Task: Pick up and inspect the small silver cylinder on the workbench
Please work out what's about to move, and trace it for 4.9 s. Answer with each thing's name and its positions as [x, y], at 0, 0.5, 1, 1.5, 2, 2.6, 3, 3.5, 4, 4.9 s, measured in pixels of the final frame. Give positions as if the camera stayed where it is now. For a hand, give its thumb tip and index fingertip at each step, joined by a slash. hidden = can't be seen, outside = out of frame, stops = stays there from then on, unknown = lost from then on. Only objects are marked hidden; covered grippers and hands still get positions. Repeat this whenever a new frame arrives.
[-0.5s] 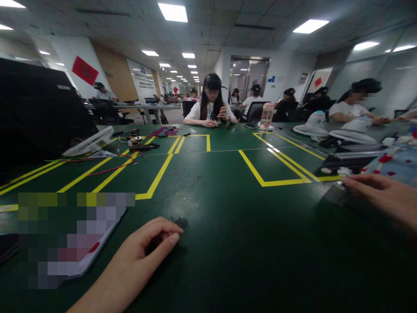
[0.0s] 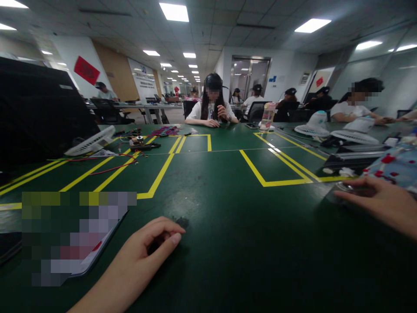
small silver cylinder: [339, 193] [232, 227] [234, 227] [239, 228] [237, 227] [335, 191] stops
left hand: [182, 233]/[185, 236] [179, 234]/[183, 235] [234, 221]/[238, 223] [235, 221]/[242, 223] [225, 239]/[228, 242] [171, 226]/[178, 231] [176, 225]/[181, 234] [176, 226]/[181, 236] [176, 228]/[180, 239] [177, 229]/[182, 241]
right hand: [338, 190]/[346, 188] [235, 242]/[230, 225] [234, 247]/[233, 217] [239, 244]/[237, 216] [239, 247]/[236, 216] [330, 195]/[340, 184] [260, 232]/[251, 205] [330, 176]/[332, 172] [344, 184]/[345, 186] [335, 194]/[345, 189]

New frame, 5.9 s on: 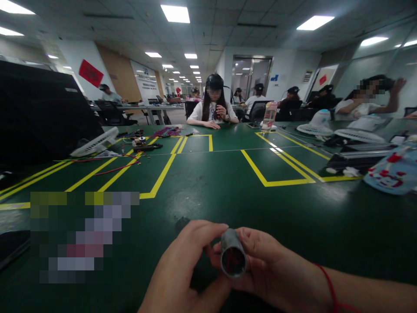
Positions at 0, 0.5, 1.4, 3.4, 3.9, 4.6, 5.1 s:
small silver cylinder: [233, 253] [233, 235] [234, 232] [361, 203] [361, 203] [248, 225] [230, 230]
left hand: [220, 269]/[230, 236] [222, 278]/[220, 224] [215, 235]/[220, 237] unknown
right hand: [239, 232]/[227, 242] [242, 242]/[239, 216] [235, 251]/[228, 218] unknown

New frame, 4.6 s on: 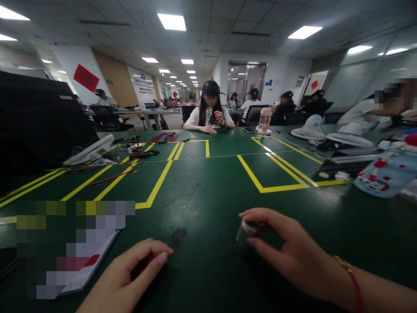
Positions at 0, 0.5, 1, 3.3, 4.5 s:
small silver cylinder: [246, 231] [227, 238] [231, 240] [340, 203] [226, 234]
left hand: [167, 253]/[173, 255] [217, 235]/[227, 232] [216, 246]/[222, 249] [177, 244]/[183, 248] [222, 223]/[227, 227]
right hand: [256, 239]/[247, 216] [230, 257]/[226, 222] [235, 256]/[226, 234] [354, 196]/[352, 189] [229, 251]/[222, 221]

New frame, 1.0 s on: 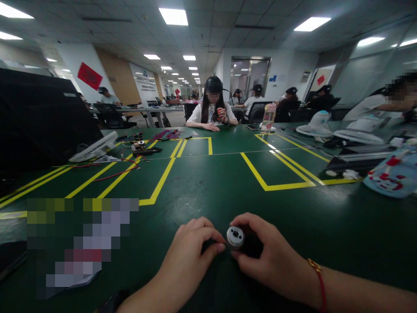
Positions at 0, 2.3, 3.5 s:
small silver cylinder: [235, 238] [349, 202] [230, 233]
left hand: [221, 244]/[226, 248] [181, 242]/[187, 246] [227, 221]/[232, 226]
right hand: [240, 255]/[231, 233] [364, 195]/[362, 188] [233, 250]/[227, 219]

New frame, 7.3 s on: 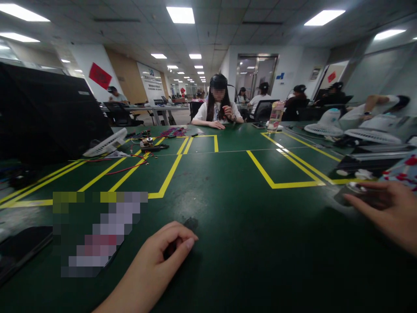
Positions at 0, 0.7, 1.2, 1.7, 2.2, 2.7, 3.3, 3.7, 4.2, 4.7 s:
small silver cylinder: [347, 195] [237, 229] [239, 229] [245, 228] [347, 193] [353, 201] [353, 201] [353, 201] [353, 201] [257, 227]
tiny dark metal nut: hidden [238, 222] [237, 227] [235, 232] [234, 237] stops
left hand: [193, 239]/[198, 246] [215, 230]/[222, 222] [236, 220]/[242, 226] [229, 234]/[234, 239] [211, 220]/[218, 219] [185, 233]/[189, 230] [188, 242]/[194, 241] [188, 242]/[193, 243] [190, 245]/[196, 248] [190, 246]/[197, 250]
right hand: [339, 199]/[349, 189] [242, 249]/[236, 221] [241, 248]/[237, 220] [249, 240]/[243, 216] [338, 196]/[343, 183] [249, 240]/[241, 225] [367, 187]/[372, 190] [365, 190]/[366, 190] [362, 196]/[364, 188] [263, 237]/[260, 216]

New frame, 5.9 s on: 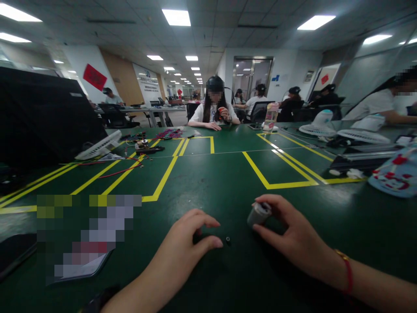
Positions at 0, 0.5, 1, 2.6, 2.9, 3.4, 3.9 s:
small silver cylinder: [259, 214] [337, 209] [337, 209] [346, 198] [262, 216] [233, 227] [241, 229]
tiny dark metal nut: [228, 240] [228, 240] hidden hidden hidden [232, 221] hidden
left hand: [217, 239]/[219, 231] [174, 229]/[179, 242] [179, 234]/[181, 251] [180, 239]/[184, 257] [181, 238]/[184, 256] [223, 228]/[230, 223] [229, 240]/[229, 239]
right hand: [260, 226]/[258, 201] [313, 208]/[327, 178] [284, 198]/[279, 190] [348, 198]/[358, 193] [268, 222]/[266, 202] [237, 247]/[236, 212] [243, 244]/[236, 220]

